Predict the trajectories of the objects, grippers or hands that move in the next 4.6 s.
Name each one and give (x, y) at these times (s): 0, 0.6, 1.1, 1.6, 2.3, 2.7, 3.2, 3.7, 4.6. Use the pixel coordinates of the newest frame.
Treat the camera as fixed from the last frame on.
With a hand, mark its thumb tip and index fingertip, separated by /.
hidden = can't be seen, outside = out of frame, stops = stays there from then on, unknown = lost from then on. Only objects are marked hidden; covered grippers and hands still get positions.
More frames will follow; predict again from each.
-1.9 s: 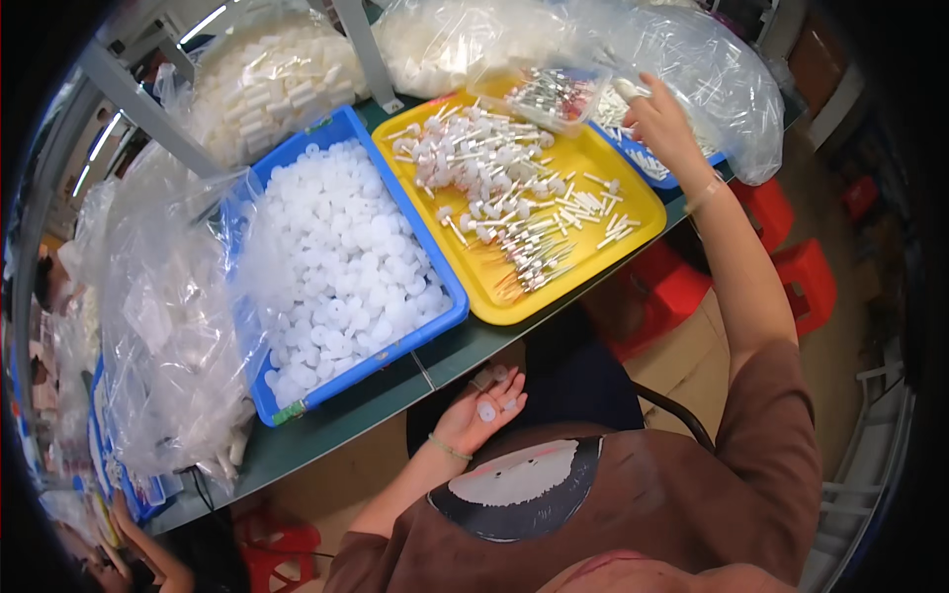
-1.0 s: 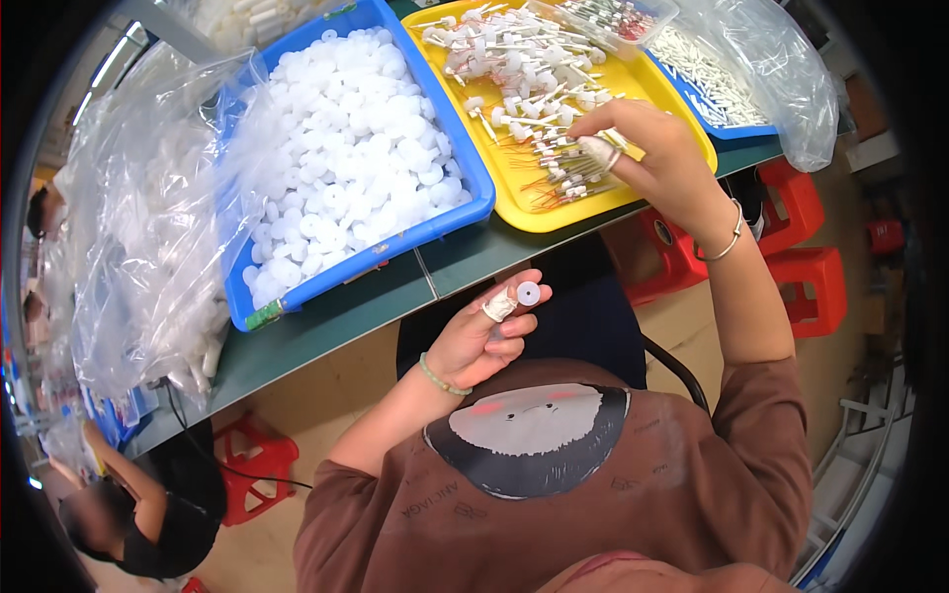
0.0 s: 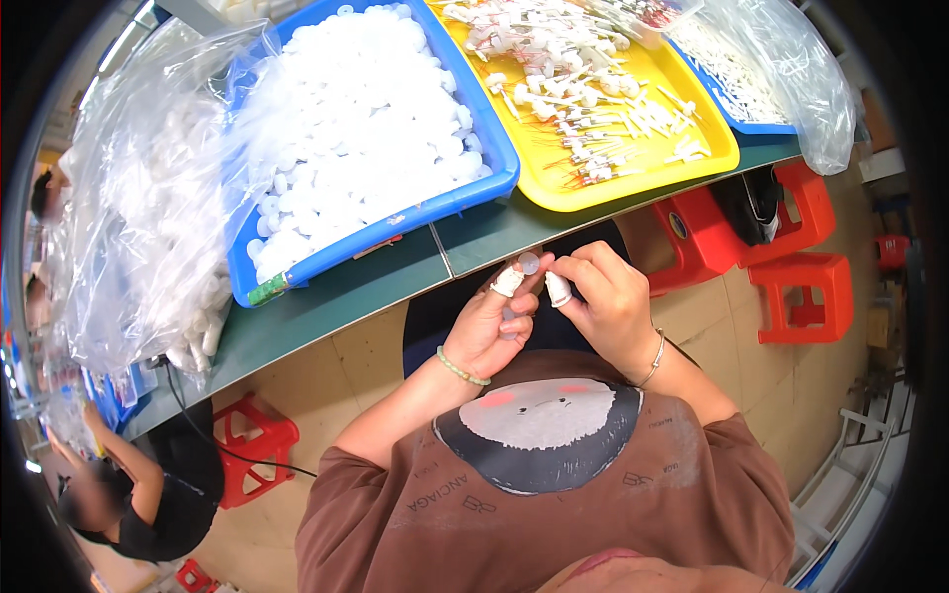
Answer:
translucent white plastic disc: (528, 262) (529, 269) (529, 278) (532, 279) (528, 283) (525, 279) (526, 281) (518, 277) (522, 271)
thin probe with red wires: (544, 267) (557, 272) (538, 282) (559, 285) (560, 289) (554, 284) (560, 287) (553, 282) (550, 279)
small white sleeve tube: hidden hidden hidden hidden hidden (637, 118) (617, 240) (584, 286) (577, 285)
left hand: (509, 266)/(531, 256) (526, 280)/(533, 256) (526, 293)/(528, 267) (529, 290)/(532, 271) (526, 294)/(527, 275) (523, 286)/(525, 270) (524, 289)/(526, 272) (517, 291)/(518, 268) (524, 285)/(523, 248)
right hand: (559, 287)/(558, 264) (557, 285)/(562, 265) (543, 299)/(548, 282) (671, 118)/(666, 101) (661, 121)/(655, 118) (656, 120)/(651, 116) (637, 251)/(634, 235) (594, 296)/(592, 280) (590, 295)/(581, 282)

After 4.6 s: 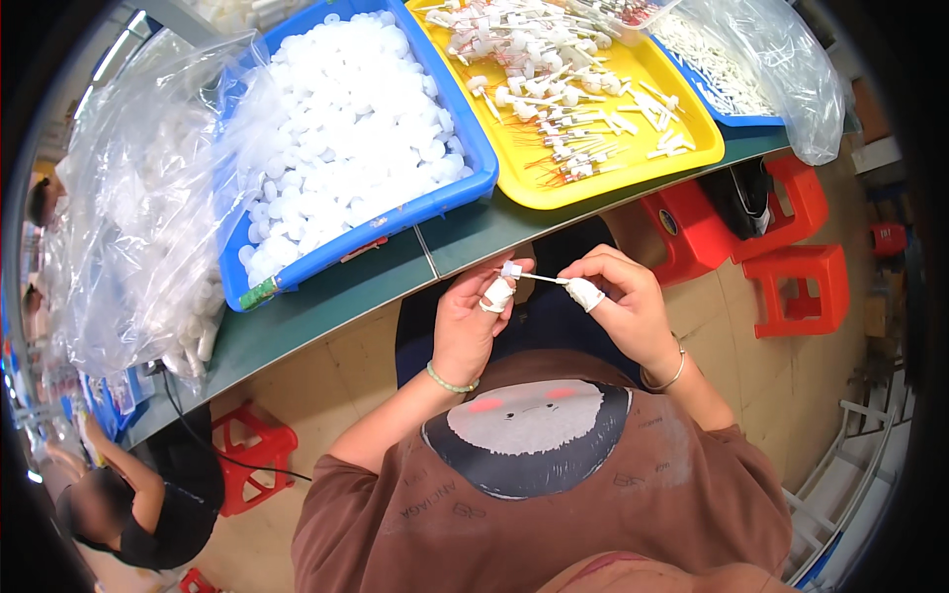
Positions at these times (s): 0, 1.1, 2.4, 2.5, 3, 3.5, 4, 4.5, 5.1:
thin probe with red wires: hidden hidden (550, 269) (535, 278) (533, 282) (547, 289) (543, 283) (531, 295) (543, 279)
left hand: (511, 284)/(509, 247) (521, 294)/(527, 260) (496, 278)/(532, 266) (498, 279)/(528, 261) (502, 287)/(521, 265) (527, 301)/(524, 266) (517, 300)/(520, 267) (524, 298)/(524, 276) (513, 284)/(515, 274)
right hand: (577, 292)/(568, 279) (600, 146)/(595, 121) (577, 270)/(575, 253) (557, 286)/(559, 272) (549, 293)/(552, 281) (548, 301)/(555, 287) (546, 292)/(547, 280) (535, 308)/(539, 292) (648, 111)/(643, 107)

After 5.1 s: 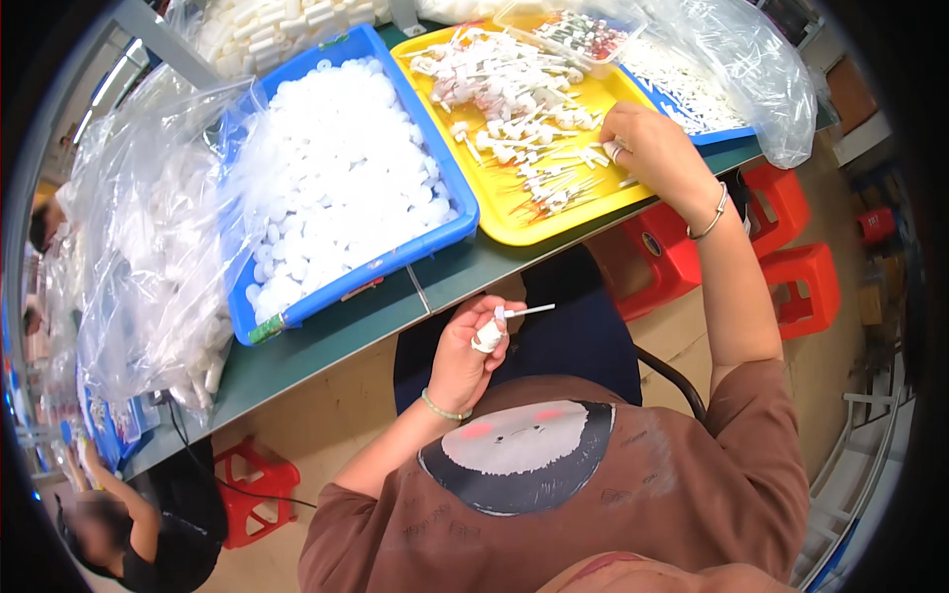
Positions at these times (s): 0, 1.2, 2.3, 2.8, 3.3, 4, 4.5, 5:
translucent white plastic disc: hidden hidden hidden (513, 323) (514, 313) (507, 307) stops
thin probe with red wires: hidden hidden hidden hidden (552, 150) (536, 293) (529, 303) (525, 309)
left hand: (502, 317)/(504, 307) (493, 316)/(494, 302) (499, 328)/(506, 306) (505, 321)/(519, 303) (499, 317)/(515, 296) (485, 312)/(502, 293) stops
right hand: (621, 141)/(616, 139) (564, 319)/(552, 302) (555, 84)/(540, 61) (577, 158)/(556, 147) (591, 153)/(574, 141) (563, 298)/(556, 280) (546, 315)/(543, 299) (547, 318)/(541, 306)

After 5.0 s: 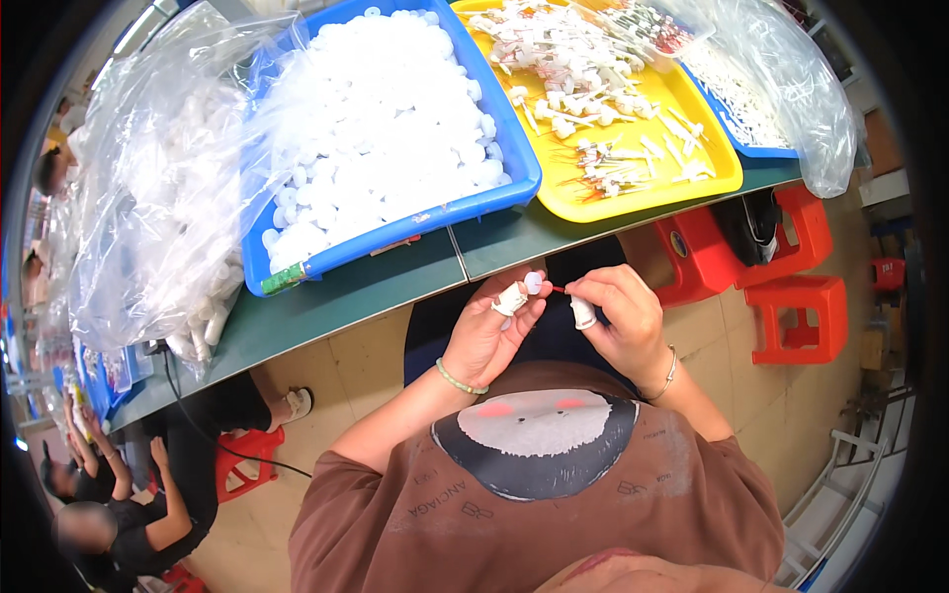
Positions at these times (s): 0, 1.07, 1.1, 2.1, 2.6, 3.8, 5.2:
right hand: (580, 302)/(579, 288) (560, 307)/(558, 286) (560, 307)/(559, 287) (666, 145)/(658, 137) (610, 291)/(602, 272) (577, 284)/(587, 273) (635, 168)/(621, 145)

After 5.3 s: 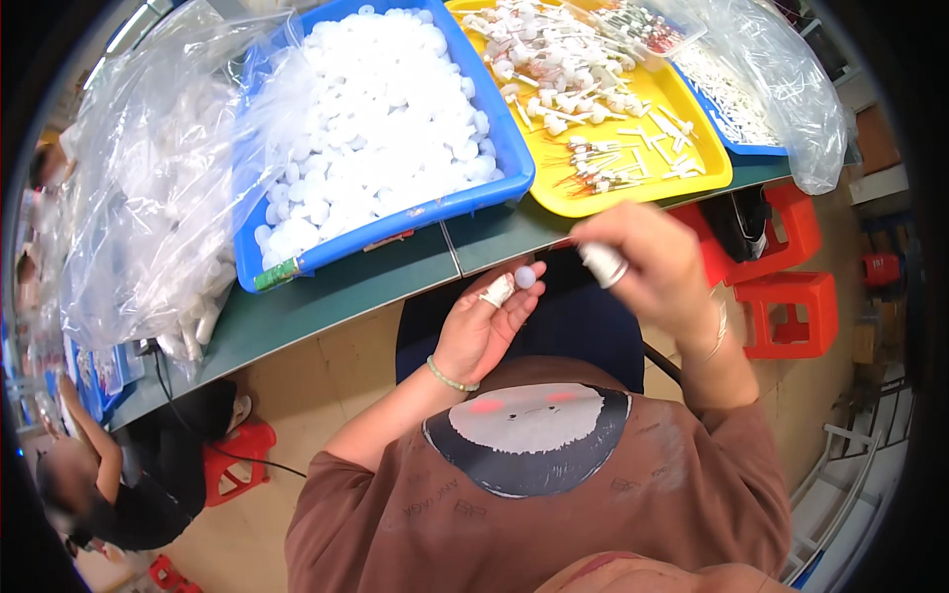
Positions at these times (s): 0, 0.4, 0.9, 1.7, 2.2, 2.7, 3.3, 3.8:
translucent white plastic disc: (525, 277) (525, 278) (530, 283) (532, 299) (520, 286) (516, 282) stops
thin probe with red wires: (566, 242) (541, 278) (549, 283) (540, 303) (549, 291) (547, 286) stops
small white sleeve tube: hidden hidden hidden hidden hidden (645, 136) (601, 248) (564, 287)
left hand: (505, 282)/(520, 256) (508, 284)/(518, 259) (519, 296)/(521, 261) (527, 313)/(528, 287) (513, 292)/(517, 278) stops
right hand: (596, 254)/(585, 231) (561, 300)/(557, 280) (552, 306)/(551, 273) (546, 307)/(550, 308) (661, 138)/(661, 128) (655, 140)/(655, 132) (616, 262)/(612, 241) (584, 303)/(570, 280)

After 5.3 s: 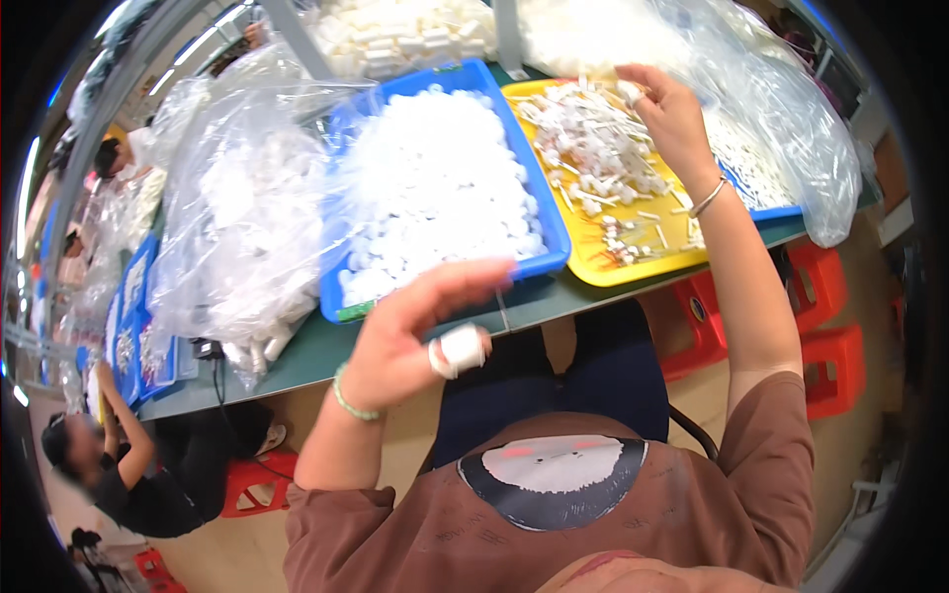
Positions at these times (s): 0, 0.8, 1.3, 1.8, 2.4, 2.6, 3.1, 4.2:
handful of white plastic discs: hidden (450, 178) (422, 172) (389, 175) (539, 369) (554, 368) stops
thin probe with red wires: hidden hidden hidden hidden (609, 223) (624, 192) (580, 353) (588, 353)
left hand: (487, 345)/(495, 271) (474, 197)/(456, 167) (443, 178)/(445, 154) (377, 138)/(396, 127) (539, 338)/(567, 328) (552, 336)/(580, 334) (548, 347)/(575, 341) (549, 349)/(558, 332)
right hand: (642, 96)/(623, 71) (659, 247)/(657, 232) (657, 248)/(654, 233) (663, 216)/(651, 203) (630, 222)/(626, 213) (637, 197)/(638, 190) (594, 361)/(585, 347) (584, 359)/(591, 350)

